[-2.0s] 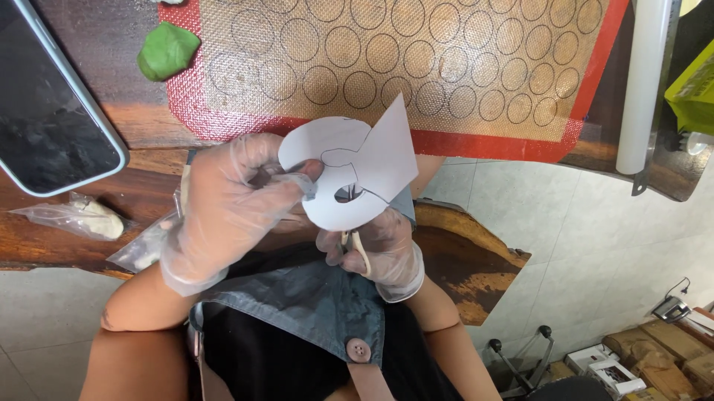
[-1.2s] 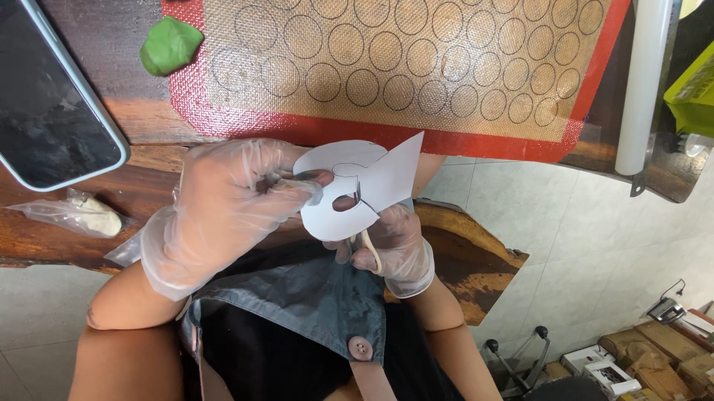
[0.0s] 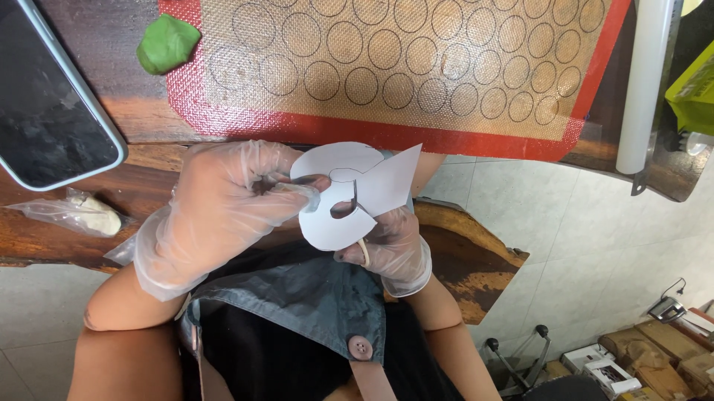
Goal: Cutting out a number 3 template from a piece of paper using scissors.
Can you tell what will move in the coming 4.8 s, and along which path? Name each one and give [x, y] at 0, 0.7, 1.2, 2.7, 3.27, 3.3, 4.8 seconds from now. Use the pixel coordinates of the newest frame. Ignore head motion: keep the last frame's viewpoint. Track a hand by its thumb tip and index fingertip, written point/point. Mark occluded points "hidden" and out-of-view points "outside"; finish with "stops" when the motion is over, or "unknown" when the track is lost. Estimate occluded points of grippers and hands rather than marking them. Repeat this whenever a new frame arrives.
white paper number 3 template: [341, 189] [347, 180] [341, 166] [337, 208] [335, 208] [336, 208] [337, 203]
small cream-handled scissors: [361, 243] [360, 232] [384, 232] [378, 239] [375, 240] [375, 240] [359, 232]
left hand: [313, 195]/[310, 177] [318, 197]/[319, 179] [306, 172]/[303, 152] [314, 199]/[319, 190] [313, 201]/[318, 190] [313, 200]/[319, 189] [312, 192]/[319, 187]
right hand: [339, 262]/[342, 212] [344, 249]/[347, 207] [371, 268]/[366, 212] [382, 278]/[352, 228] [379, 279]/[352, 231] [379, 279]/[353, 230] [361, 271]/[352, 218]

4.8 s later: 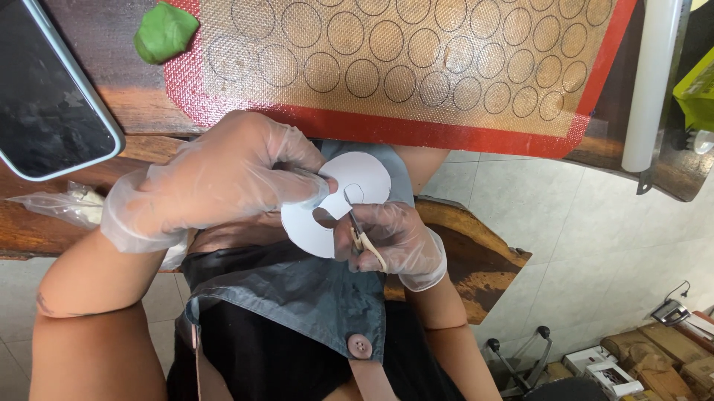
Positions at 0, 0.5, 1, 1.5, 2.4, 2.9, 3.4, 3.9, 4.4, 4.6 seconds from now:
white paper number 3 template: [336, 203] [338, 200] [339, 198] [342, 197] [335, 202] [344, 200] [351, 198] [359, 196] [364, 200] [366, 197]
left hand: [311, 192]/[318, 187] [317, 189]/[321, 188] [319, 190]/[323, 187] [323, 188]/[322, 191] [314, 175]/[325, 158] [313, 178]/[323, 161] [311, 185]/[322, 170] [312, 196]/[317, 178] [317, 178]/[321, 165] [311, 183]/[321, 170]
right hand: [360, 271]/[351, 218] [357, 267]/[354, 210] [355, 266]/[351, 208] [350, 263]/[341, 204] [338, 260]/[341, 210] [345, 260]/[341, 214] [329, 248]/[348, 205] [377, 209]/[347, 166] [381, 211]/[329, 187] [377, 213]/[339, 159]

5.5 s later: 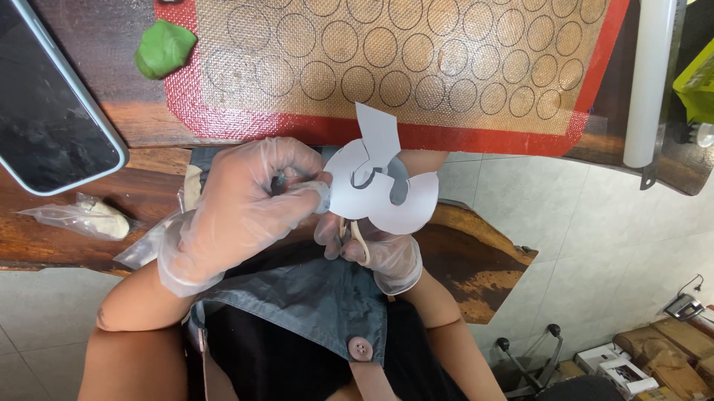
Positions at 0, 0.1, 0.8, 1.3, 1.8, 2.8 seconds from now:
white paper number 3 template: [373, 196] [375, 193] [373, 194] [375, 185] [376, 178] [373, 175]
small cream-handled scissors: [349, 227] [349, 227] [346, 228] [342, 223] [342, 219] [337, 219]
left hand: [312, 197]/[317, 184] [314, 197]/[316, 184] [316, 191]/[318, 179] [315, 195]/[315, 180] [315, 199]/[316, 184] [307, 185]/[313, 169]
right hand: [385, 168]/[327, 176] [373, 238]/[345, 180] [382, 182]/[331, 167] [340, 251]/[335, 198] [337, 245]/[333, 193] [332, 240]/[331, 197]

